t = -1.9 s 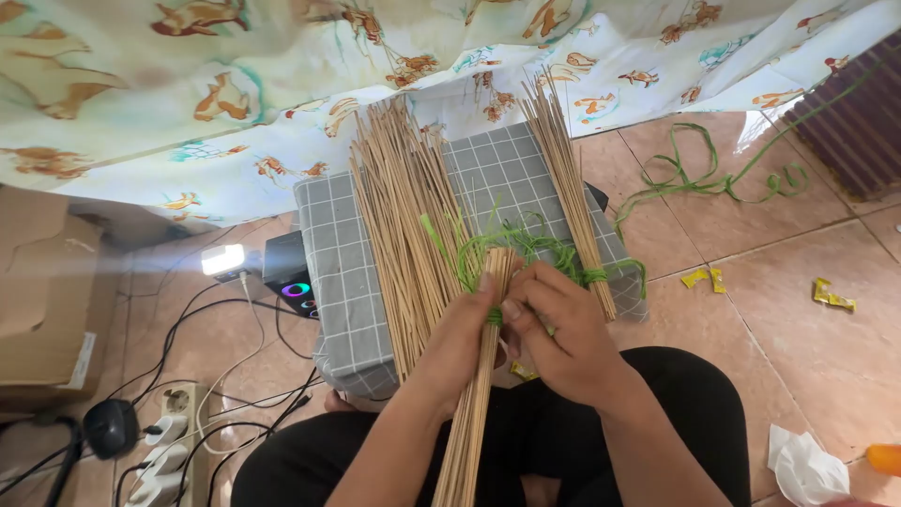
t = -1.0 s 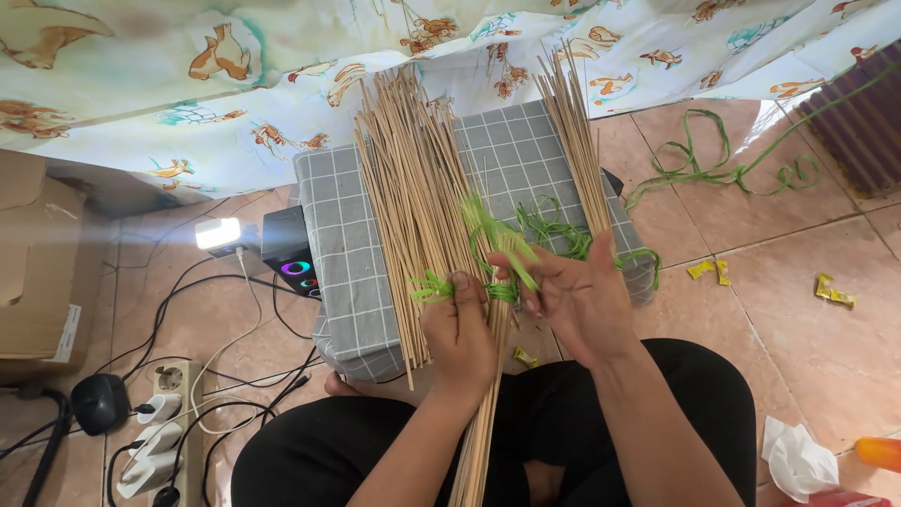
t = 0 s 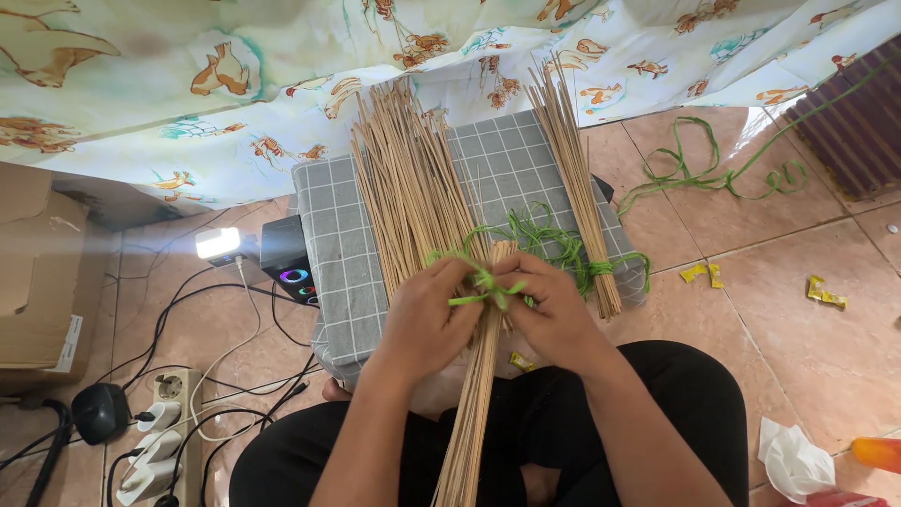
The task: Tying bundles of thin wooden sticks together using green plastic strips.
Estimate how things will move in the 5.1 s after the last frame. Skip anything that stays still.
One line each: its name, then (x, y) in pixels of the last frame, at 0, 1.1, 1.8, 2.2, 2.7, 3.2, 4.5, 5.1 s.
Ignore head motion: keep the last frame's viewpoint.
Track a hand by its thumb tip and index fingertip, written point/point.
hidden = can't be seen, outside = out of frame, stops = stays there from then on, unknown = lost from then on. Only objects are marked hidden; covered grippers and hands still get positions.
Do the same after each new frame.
bundle of thin wooden sticks: (477, 380) (469, 376) (466, 390) (464, 390) (460, 390) (497, 379) (599, 187) (593, 192)
green plastic strip: (490, 287) (498, 274) (484, 285) (483, 279) (471, 293) (524, 258) (615, 255) (610, 254)
left hand: (476, 294)/(488, 276) (487, 283)/(496, 273) (467, 277)/(476, 292) (473, 277)/(480, 287) (444, 270)/(445, 296) (407, 267)/(427, 256) (416, 398)/(409, 392) (436, 376)/(412, 375)
right hand: (498, 296)/(481, 296) (497, 261)/(498, 289) (490, 293)/(499, 254) (487, 284)/(495, 300) (515, 284)/(530, 317) (538, 276)/(514, 269) (610, 236)/(619, 236) (580, 241)/(612, 202)

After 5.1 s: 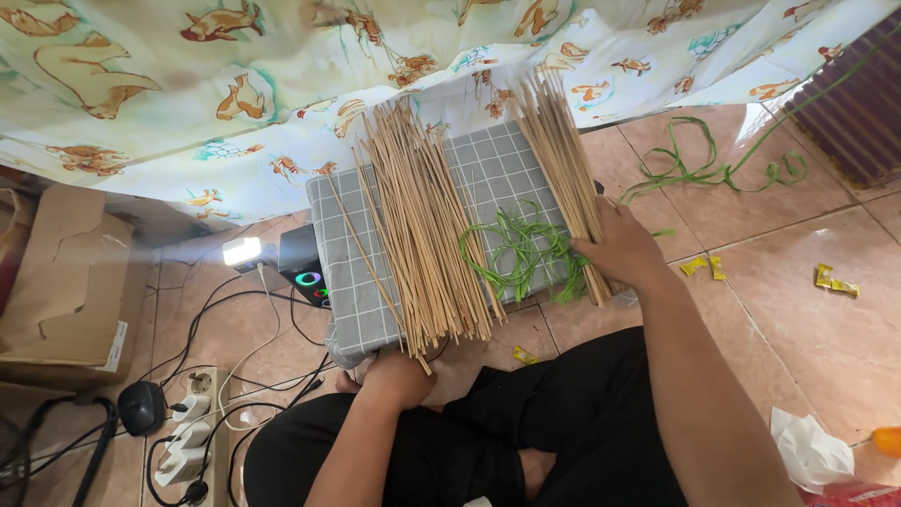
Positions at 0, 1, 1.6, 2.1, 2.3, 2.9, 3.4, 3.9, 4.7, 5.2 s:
bundle of thin wooden sticks: hidden hidden hidden hidden hidden hidden hidden (392, 209) (374, 234) (380, 250)
left hand: (437, 370)/(416, 371) (421, 373)/(412, 366) (372, 285)/(350, 285) (397, 252)/(387, 253) (399, 251)/(390, 251) (404, 239)/(395, 236) (407, 241)/(394, 237) (397, 233)/(387, 234) (399, 240)/(389, 239) (405, 257)/(400, 259)
right hand: (568, 237)/(600, 200) (571, 235)/(609, 190) (480, 257)/(486, 235) (475, 287)/(465, 267) (464, 292)/(457, 269) (437, 308)/(434, 279) (437, 295)/(438, 277) (439, 288)/(437, 274) (437, 290)/(437, 273) (439, 297)/(435, 275)

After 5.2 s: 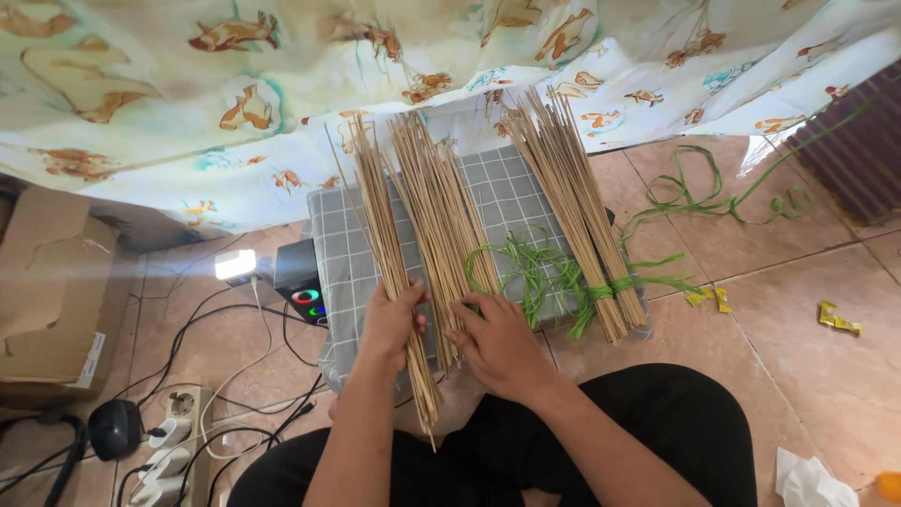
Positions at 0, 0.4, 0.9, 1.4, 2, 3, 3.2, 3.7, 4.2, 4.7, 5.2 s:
bundle of thin wooden sticks: (391, 275) (398, 274) (382, 278) (386, 283) (381, 270) (276, 282) (279, 283) (287, 249) (268, 269) (308, 208) (313, 203)
left hand: (417, 283)/(412, 284) (428, 296)/(408, 298) (411, 287)/(406, 290) (411, 283)/(409, 296) (408, 276)/(421, 278) (368, 284)/(364, 287) (386, 278)/(390, 277) (421, 285)/(412, 259) (412, 290)/(414, 279) (404, 261)/(401, 264) (402, 260)/(399, 265)
right hand: (453, 328)/(448, 303) (451, 332)/(452, 307) (475, 316)/(478, 286) (499, 302)/(514, 308) (473, 358)/(484, 371) (463, 349)/(455, 316) (475, 322)/(462, 328) (495, 315)/(454, 316) (475, 316)/(451, 326) (491, 308)/(501, 290) (477, 326)/(475, 309)

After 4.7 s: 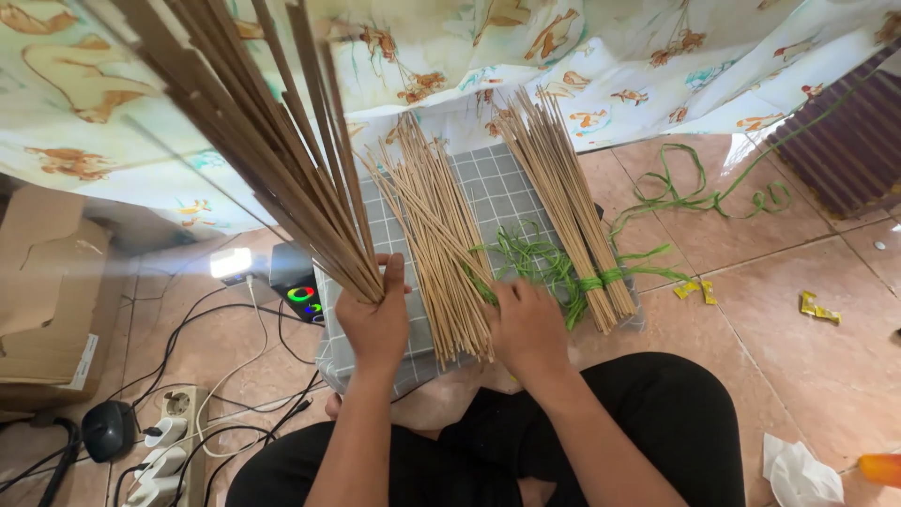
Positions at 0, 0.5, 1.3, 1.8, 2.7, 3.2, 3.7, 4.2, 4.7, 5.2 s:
bundle of thin wooden sticks: (303, 204) (308, 199) (245, 229) (315, 181) (280, 193) (244, 199) (328, 186) (335, 189) (276, 204) (262, 219)
green plastic strip: hidden hidden (499, 268) (510, 253) (512, 205) (459, 239) (423, 274) (426, 251) (483, 286) (466, 299)
left hand: (399, 255)/(395, 259) (396, 255)/(393, 260) (367, 252)/(383, 279) (400, 248)/(401, 251) (367, 247)/(367, 240) (334, 257)/(332, 247) (389, 269)/(394, 259) (406, 257)/(410, 252) (391, 261)/(412, 288) (387, 271)/(410, 317)
right hand: (485, 302)/(494, 285) (470, 319)/(469, 303) (466, 294)/(469, 261) (540, 196)/(538, 182) (712, 164)/(694, 140) unknown

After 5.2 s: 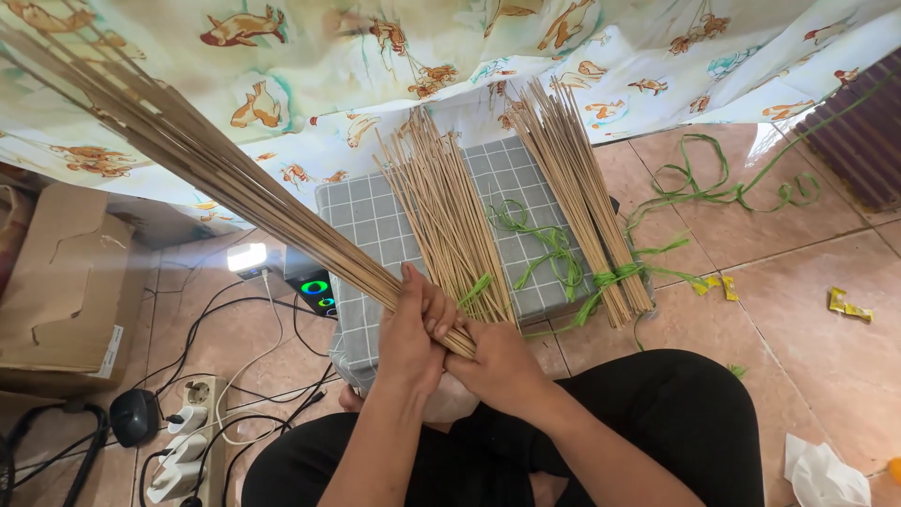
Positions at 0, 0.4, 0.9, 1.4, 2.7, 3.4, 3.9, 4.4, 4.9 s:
bundle of thin wooden sticks: (275, 211) (337, 213) (295, 344) (352, 394) (327, 384) (367, 411) (384, 435) (241, 340) (262, 454)
green plastic strip: (476, 293) (495, 281) (493, 282) (471, 266) (508, 255) (479, 256) (474, 303) (507, 348) (570, 375)
left hand: (397, 264)/(420, 310) (419, 291)/(346, 242) (441, 358)/(423, 347) (475, 362)/(439, 381) (449, 362)/(428, 368) (496, 378)/(479, 364) (518, 394)/(486, 407) (444, 302)/(438, 311) (489, 436)/(462, 427)
right hand: (454, 358)/(463, 358) (491, 332)/(510, 324) (498, 349)/(485, 316) (520, 307)/(499, 285) (517, 298)/(506, 289) (514, 298)/(503, 287) (509, 334)/(520, 321) (576, 446)/(574, 425) (521, 360)/(509, 359)

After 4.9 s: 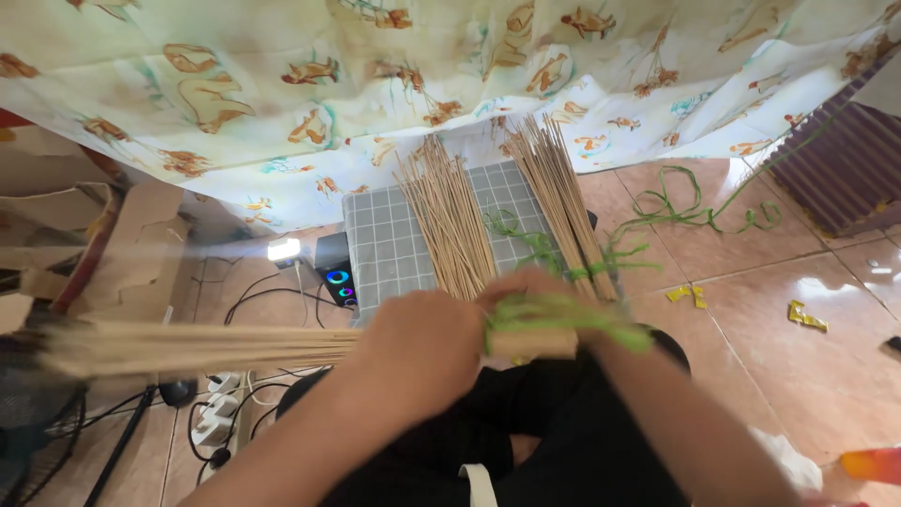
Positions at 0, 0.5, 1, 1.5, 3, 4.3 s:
bundle of thin wooden sticks: (303, 346) (308, 364) (321, 363) (328, 384) (289, 406) (445, 377)
green plastic strip: (528, 317) (542, 371) (529, 382) (532, 392) (478, 364) (485, 274)
left hand: (464, 351)/(445, 347) (473, 352)/(464, 355) (479, 365)/(467, 374) (503, 414)/(472, 386) (441, 348)/(435, 358) (478, 256)/(491, 297)
right hand: (494, 310)/(485, 312) (513, 297)/(495, 287) (531, 337)/(516, 326) (518, 347)/(505, 336) (534, 423)/(520, 404) (474, 286)/(482, 298)

